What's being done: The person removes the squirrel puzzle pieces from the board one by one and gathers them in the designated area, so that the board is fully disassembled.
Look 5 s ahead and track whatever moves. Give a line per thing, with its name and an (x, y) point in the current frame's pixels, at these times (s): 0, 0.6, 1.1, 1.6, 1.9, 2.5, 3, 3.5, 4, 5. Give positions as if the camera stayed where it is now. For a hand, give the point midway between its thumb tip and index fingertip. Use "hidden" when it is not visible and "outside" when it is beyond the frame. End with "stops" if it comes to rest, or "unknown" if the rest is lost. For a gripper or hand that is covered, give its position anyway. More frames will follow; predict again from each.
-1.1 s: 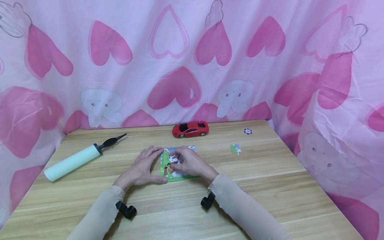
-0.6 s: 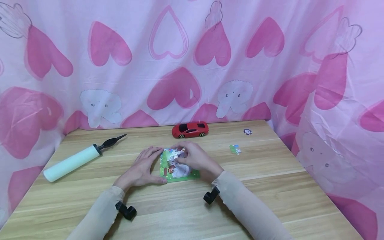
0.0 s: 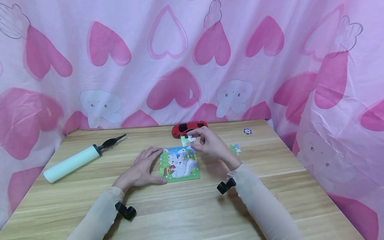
green and white puzzle piece with squirrel face: (188, 141) (207, 131) (226, 129) (238, 137) (241, 146) (241, 160) stops
right hand: (189, 141) (209, 132) (227, 131) (240, 139) (243, 149) (243, 162) (243, 163) (243, 163) (243, 163) (225, 140)

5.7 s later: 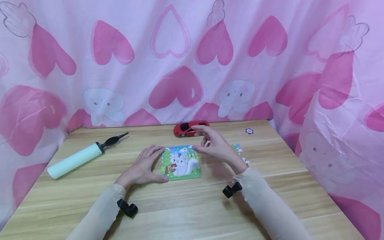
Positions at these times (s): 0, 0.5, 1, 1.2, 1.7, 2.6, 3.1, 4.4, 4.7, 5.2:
right hand: (192, 138) (178, 151) (173, 164) (173, 167) (171, 172) (171, 172) (170, 171) (170, 167) stops

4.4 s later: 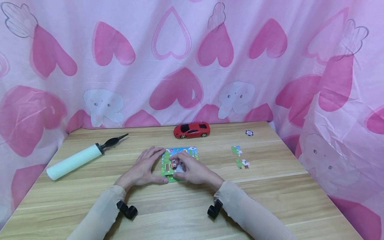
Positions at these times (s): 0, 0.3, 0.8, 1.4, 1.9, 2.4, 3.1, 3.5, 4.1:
green puzzle piece with brown stump: (170, 167) (171, 167) (171, 166) (187, 148) (207, 134) (229, 130) (245, 147) (248, 162) (248, 176)
right hand: (170, 168) (171, 168) (171, 167) (185, 149) (208, 135) (230, 131) (247, 148) (250, 164) (250, 177)

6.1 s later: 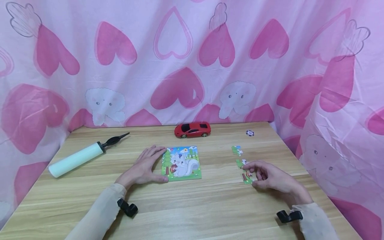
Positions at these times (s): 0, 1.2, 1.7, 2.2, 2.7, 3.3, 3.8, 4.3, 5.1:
right hand: (250, 178) (206, 137) (188, 136) (179, 144) (178, 150) (178, 154) (176, 156) (176, 157) (179, 156)

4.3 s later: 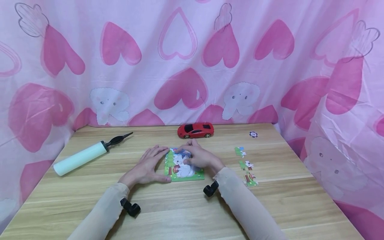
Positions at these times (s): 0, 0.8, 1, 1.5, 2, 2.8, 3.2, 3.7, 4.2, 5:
blue sky puzzle piece: (183, 153) (184, 153) (183, 153) (184, 153) (184, 149) (208, 138) (220, 137) (224, 141) (223, 146) (224, 150)
right hand: (179, 157) (182, 156) (182, 157) (183, 156) (185, 150) (210, 139) (222, 138) (227, 142) (226, 148) (225, 151)

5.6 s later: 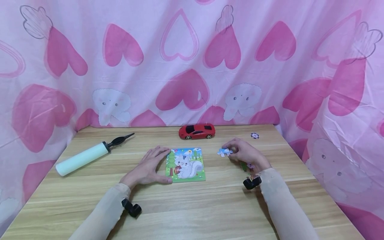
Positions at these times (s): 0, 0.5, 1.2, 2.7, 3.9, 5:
right hand: (227, 153) (226, 153) (224, 137) (187, 153) (184, 165) (185, 163)

